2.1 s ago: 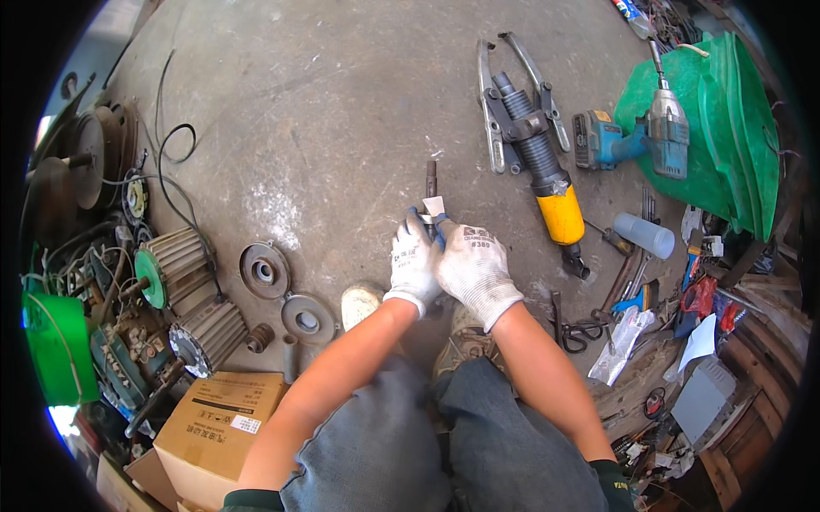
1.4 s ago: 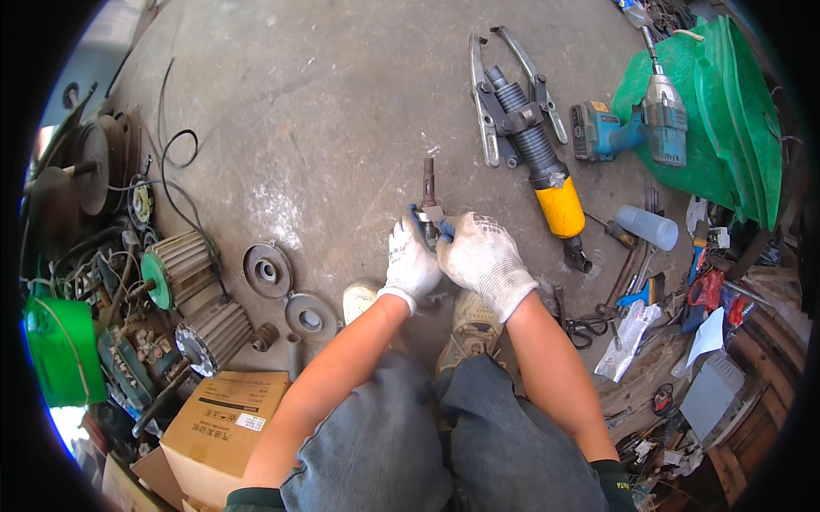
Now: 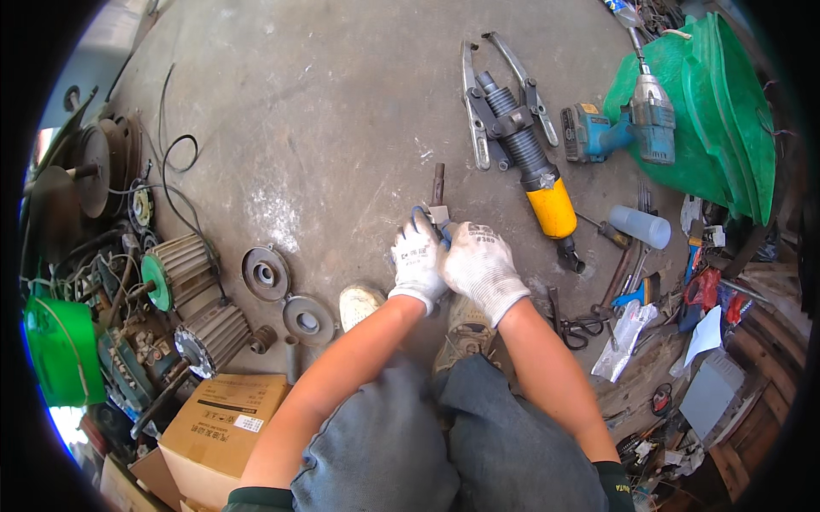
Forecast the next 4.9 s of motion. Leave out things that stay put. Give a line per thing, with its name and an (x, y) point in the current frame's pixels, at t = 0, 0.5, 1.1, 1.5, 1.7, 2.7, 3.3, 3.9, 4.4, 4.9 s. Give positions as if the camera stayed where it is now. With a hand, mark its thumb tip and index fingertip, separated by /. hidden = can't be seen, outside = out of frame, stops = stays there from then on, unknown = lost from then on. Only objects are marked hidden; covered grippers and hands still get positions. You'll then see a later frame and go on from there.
green motor rotor with steel shaft: (437, 241) (430, 244) (437, 248) (444, 235) (446, 233) (469, 253) (485, 254) (472, 256) (450, 250) (461, 258)
flat metal scraper blade: (442, 223) (433, 225) (447, 233) (453, 219) (453, 205) (492, 242) (508, 236) (492, 240) (461, 240) (468, 239)
left hand: (450, 241)/(414, 208) (444, 247)/(407, 212) (450, 253)/(411, 218) (455, 238)/(423, 206) (456, 232)/(428, 208) (487, 258)/(461, 227) (505, 258)/(476, 223) (485, 260)/(447, 222) (463, 258)/(428, 221) (469, 262)/(441, 227)
right hand: (446, 241)/(457, 238) (434, 249)/(448, 238) (449, 251)/(458, 241) (456, 236)/(465, 229) (454, 228)/(463, 221) (500, 257)/(506, 249) (519, 253)/(527, 248) (501, 253)/(506, 247) (460, 259)/(470, 250) (466, 268)/(481, 260)

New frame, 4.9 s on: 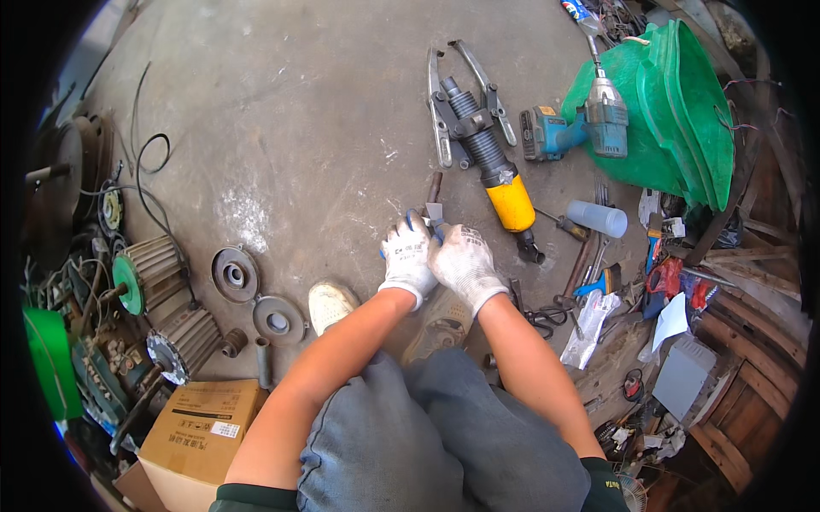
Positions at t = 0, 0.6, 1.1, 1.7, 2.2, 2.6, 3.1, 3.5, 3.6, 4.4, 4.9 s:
green motor rotor with steel shaft: (429, 239) (431, 250) (406, 211) (385, 197) (370, 196) (377, 202) (393, 203) (371, 200) (369, 193) (386, 203) (391, 199)
flat metal scraper blade: (436, 219) (446, 238) (441, 220) (391, 169) (372, 170) (381, 175) (414, 191) (373, 181) (370, 172) (387, 182) (396, 171)
left hand: (437, 243)/(410, 212) (444, 262)/(413, 224) (424, 226)/(377, 185) (402, 199)/(357, 176) (382, 197)/(346, 170) (390, 199)/(351, 176) (406, 203)/(367, 173) (387, 205)/(347, 172) (383, 199)/(344, 168) (398, 209)/(369, 176) (403, 199)/(371, 171)
right hand: (435, 245)/(448, 239) (448, 255)/(451, 248) (449, 237)/(450, 222) (398, 178)/(411, 173) (376, 180)/(387, 175) (388, 188)/(405, 185) (414, 199)/(419, 194) (380, 192)/(392, 185) (375, 181)/(392, 180) (389, 194)/(399, 193) (400, 182)/(413, 180)

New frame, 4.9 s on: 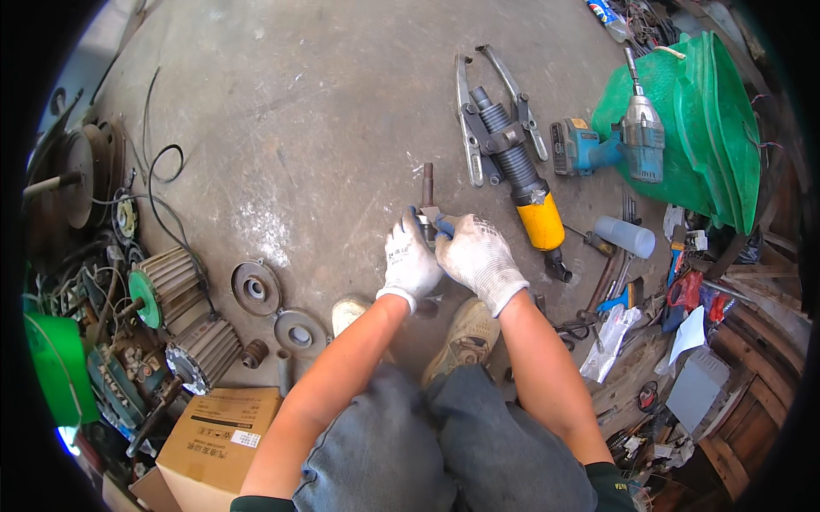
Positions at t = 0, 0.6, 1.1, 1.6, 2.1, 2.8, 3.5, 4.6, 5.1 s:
green motor rotor with steel shaft: (428, 243) (454, 246) (469, 242) (482, 222) (486, 239) (488, 248) (484, 260) (494, 249) (511, 254)
flat metal scraper blade: (437, 221) (472, 226) (490, 229) (499, 204) (510, 212) (510, 226) (504, 249) (512, 230) (535, 235)
left hand: (442, 244)/(406, 210) (468, 245)/(432, 212) (486, 250)/(453, 205) (500, 235)/(460, 195) (509, 246)/(472, 208) (504, 248)/(472, 214) (493, 261)/(464, 222) (505, 258)/(484, 220) (521, 265)/(500, 223)
right hand: (443, 237)/(454, 229) (477, 242)/(488, 236) (500, 244)/(503, 233) (508, 215)/(510, 211) (520, 228)/(523, 228) (517, 240)/(522, 237) (508, 257)/(514, 250) (516, 248)/(520, 240) (540, 256)/(542, 248)

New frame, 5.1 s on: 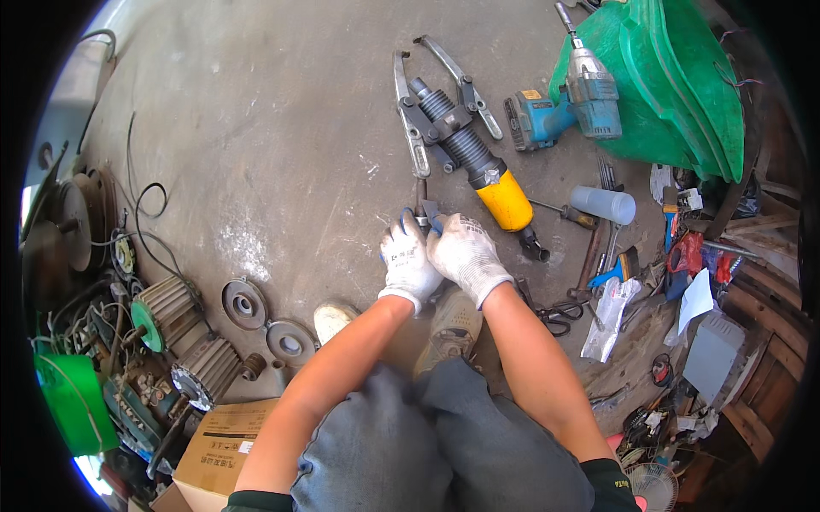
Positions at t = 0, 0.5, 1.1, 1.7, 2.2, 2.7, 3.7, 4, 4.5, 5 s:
green motor rotor with steel shaft: (424, 239) (432, 252) (431, 247) (348, 247) (328, 230) (317, 227) (339, 240) (336, 238) (325, 250) (335, 247)
flat metal scraper blade: (433, 216) (444, 237) (453, 234) (373, 243) (323, 210) (311, 203) (338, 212) (321, 211) (316, 232) (325, 230)
left hand: (438, 249)/(406, 211) (441, 255)/(408, 222) (445, 256)/(403, 214) (371, 257)/(326, 234) (343, 235)/(300, 216) (328, 226)/(303, 213) (353, 234)/(327, 218) (352, 237)/(319, 217) (335, 249)/(306, 232) (345, 250)/(310, 227)
right hand: (437, 238)/(448, 228) (450, 246)/(451, 234) (456, 242)/(458, 228) (379, 251)/(384, 241) (326, 219)/(340, 212) (315, 216)/(332, 206) (343, 222)/(360, 218) (326, 226)/(342, 220) (321, 242)/(337, 236) (325, 243)/(342, 233)

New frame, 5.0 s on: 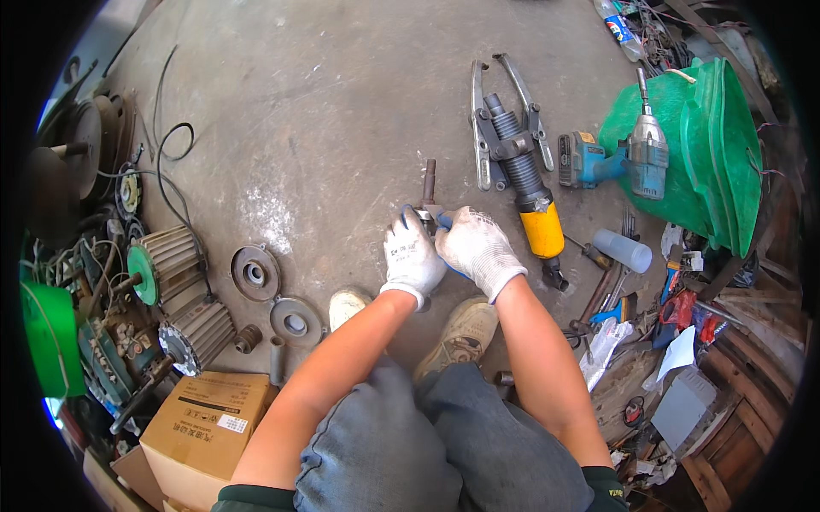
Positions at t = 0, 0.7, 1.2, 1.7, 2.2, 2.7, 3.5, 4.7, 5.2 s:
green motor rotor with steel shaft: (429, 236) (430, 241) (445, 234) (479, 224) (496, 227) (498, 225) (480, 237) (499, 236) (501, 233)
flat metal scraper blade: (439, 216) (442, 230) (460, 217) (499, 213) (520, 211) (526, 225) (502, 220) (518, 216) (519, 224)
left hand: (439, 241)/(406, 208) (442, 246)/(412, 213) (456, 246)/(423, 210) (492, 239)/(461, 193) (511, 230)/(488, 201) (514, 241)/(482, 196) (489, 246)/(467, 210) (508, 245)/(487, 207) (509, 243)/(489, 205)
right hand: (443, 230)/(453, 224) (443, 243)/(451, 236) (462, 232)/(470, 231) (504, 225)/(506, 219) (530, 230)/(525, 225) (533, 235)/(531, 232) (504, 234)/(510, 232) (519, 232)/(520, 230) (519, 236)/(520, 232)

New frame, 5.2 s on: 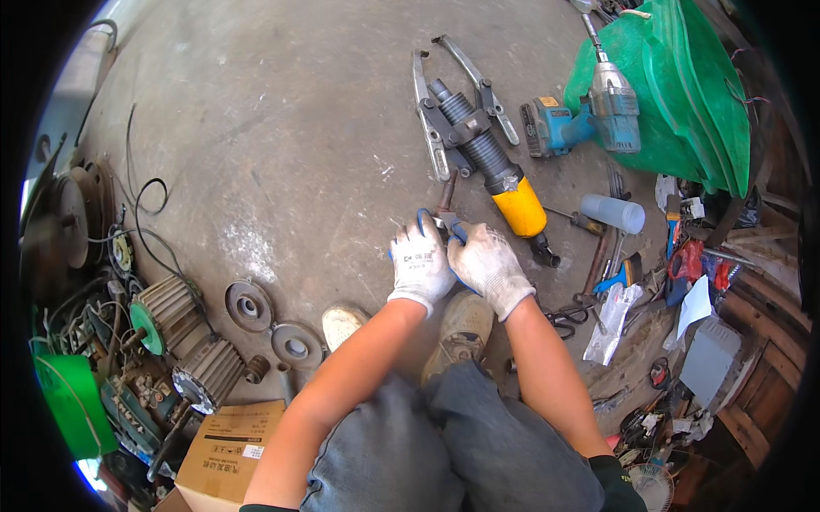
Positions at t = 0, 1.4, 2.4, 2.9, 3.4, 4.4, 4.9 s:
green motor rotor with steel shaft: (439, 239) (461, 264) (485, 251) (497, 263) (519, 282) (374, 253) (401, 233)
flat metal scraper blade: (454, 227) (479, 252) (508, 257) (540, 241) (634, 337) hidden hidden
ball-peen hammer: hidden hidden hidden hidden (584, 390) (568, 316) (476, 236)
left hand: (451, 247)/(419, 212) (475, 272)/(442, 235) (501, 265)/(467, 226) (512, 278)/(479, 235) (531, 317)/(499, 282) (361, 299)/(329, 247) (379, 272)/(359, 258)
right hand: (454, 241)/(459, 234) (480, 271)/(483, 262) (509, 271)/(509, 267) (543, 262)/(542, 251) (616, 355)/(620, 348) (549, 330)/(552, 322) (471, 268)/(478, 250)

